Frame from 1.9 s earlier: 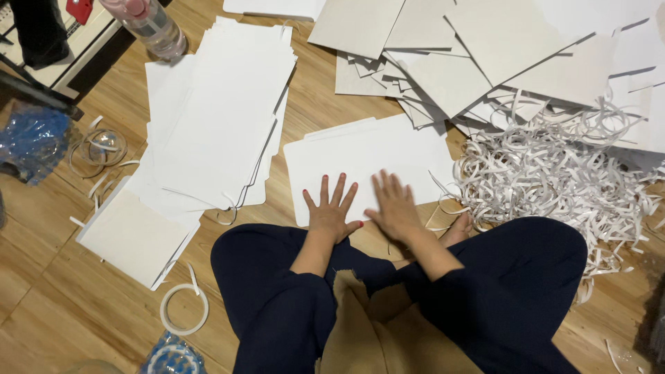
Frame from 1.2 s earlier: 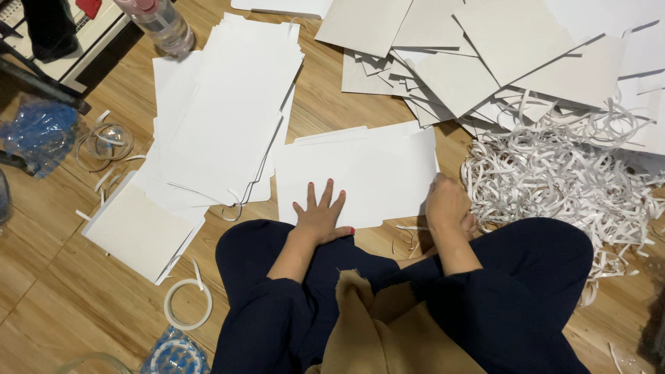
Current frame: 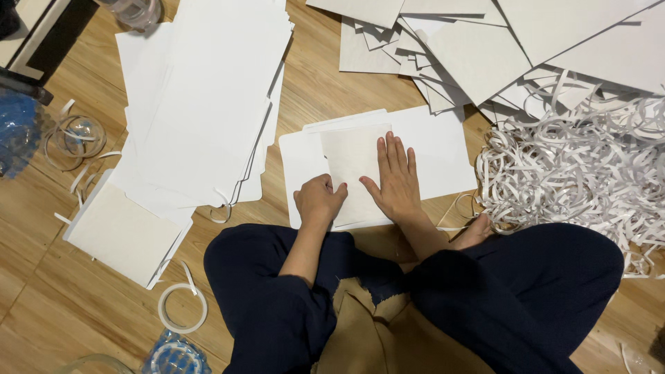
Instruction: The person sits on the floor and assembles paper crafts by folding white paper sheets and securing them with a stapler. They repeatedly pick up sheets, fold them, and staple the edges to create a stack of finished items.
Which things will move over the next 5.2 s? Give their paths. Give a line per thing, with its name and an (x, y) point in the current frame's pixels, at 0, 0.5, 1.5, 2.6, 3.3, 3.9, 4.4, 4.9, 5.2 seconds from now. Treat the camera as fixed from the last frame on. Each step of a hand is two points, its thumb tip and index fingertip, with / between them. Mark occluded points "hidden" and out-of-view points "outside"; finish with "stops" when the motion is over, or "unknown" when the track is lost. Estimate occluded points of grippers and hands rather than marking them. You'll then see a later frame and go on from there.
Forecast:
white and cream folding paper sheet: (355, 176) (361, 174) (358, 172) (359, 166) (360, 166) (362, 151) (374, 101) (345, 156) (346, 163)
left hand: (342, 186)/(335, 195) (384, 211)/(383, 157) (376, 210)/(383, 153) (361, 215)/(361, 213) (340, 215)/(333, 187) (287, 143)/(293, 134) (338, 169)/(293, 126) (348, 201)/(350, 202) (360, 222)/(339, 176)
right hand: (361, 177)/(380, 141) (386, 188)/(386, 144) (406, 197)/(410, 194) (381, 218)/(383, 208) (406, 203)/(408, 198) (417, 145)/(442, 116) (418, 129)/(415, 138) (377, 201)/(367, 191) (368, 215)/(364, 181)

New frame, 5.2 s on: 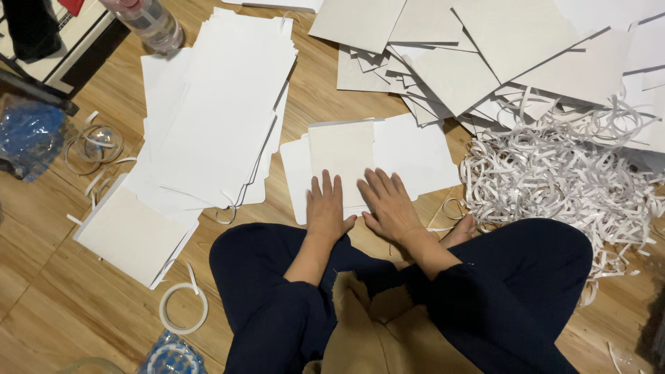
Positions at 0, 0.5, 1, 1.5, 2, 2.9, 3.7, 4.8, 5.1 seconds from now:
white and cream folding paper sheet: (343, 166) (343, 166) (341, 170) (341, 167) (341, 167) (388, 142) (361, 168) (347, 171) (348, 171)
left hand: (355, 219)/(336, 178) (333, 197)/(310, 189) (320, 195)/(319, 200) (347, 213)/(344, 204) (334, 210)/(324, 202) (340, 140)/(348, 134) (331, 166)/(346, 173) (361, 221)/(378, 150) (354, 210)/(355, 137)
right hand: (363, 214)/(359, 182) (366, 202)/(377, 180) (361, 216)/(359, 194) (362, 209)/(367, 211) (379, 196)/(383, 194) (415, 136)/(427, 89) (389, 186)/(391, 171) (405, 170)/(418, 157) (404, 174)/(426, 152)

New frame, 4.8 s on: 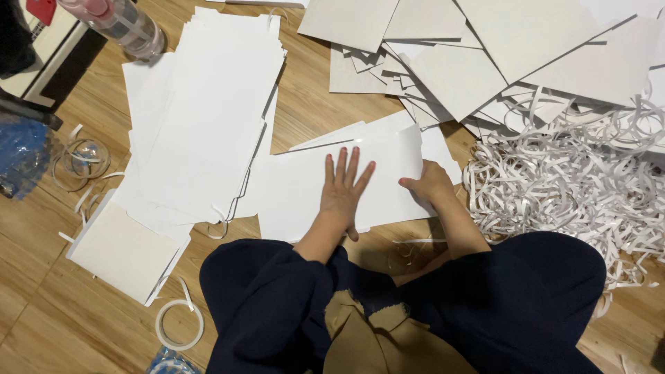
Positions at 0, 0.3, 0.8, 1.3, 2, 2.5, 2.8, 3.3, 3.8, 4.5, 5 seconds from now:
left hand: (356, 240)/(372, 163) (348, 228)/(348, 149) (340, 226)/(340, 153) (343, 225)/(338, 153) (347, 229)/(338, 153) (347, 231)/(339, 155) (345, 231)/(339, 155) (340, 226)/(340, 153) (343, 226)/(343, 150) (333, 221)/(345, 153) (338, 227)/(345, 153)
right hand: (403, 182)/(417, 166) (401, 187)/(426, 162) (362, 136)/(364, 139) (354, 144)/(355, 145) (355, 144)/(355, 144) (352, 144)/(356, 143) (349, 139)/(355, 141) (349, 144)/(353, 140) (559, 163)/(573, 147) (372, 225)/(377, 227) (372, 223)/(373, 220)

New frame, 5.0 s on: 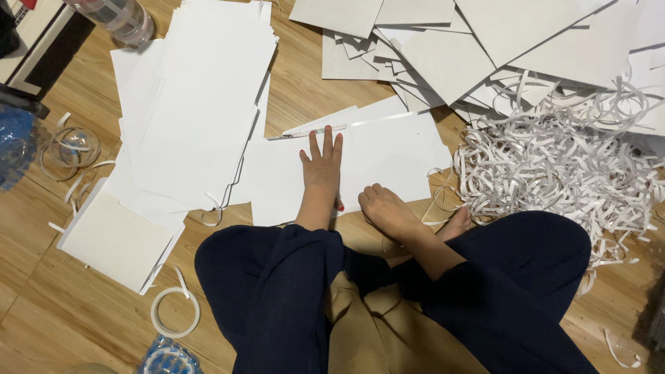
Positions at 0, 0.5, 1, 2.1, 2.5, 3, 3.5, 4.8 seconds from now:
white and cream folding paper sheet: (342, 168) (342, 169) (343, 168) (335, 168) (337, 172) (323, 172) (314, 173) (310, 171)
left hand: (332, 211)/(338, 137) (334, 210)/(338, 136) (333, 210)/(339, 136) (337, 211)/(333, 138) (340, 213)/(335, 139) (324, 199)/(327, 150) (292, 218)/(284, 156) (284, 201)/(275, 139)
right hand: (365, 207)/(367, 204) (366, 207)/(369, 207) (367, 212)/(368, 206) (497, 161)/(517, 130) (412, 147)/(410, 160) (327, 161)/(339, 133) (311, 172)/(334, 130) (289, 176)/(289, 132)

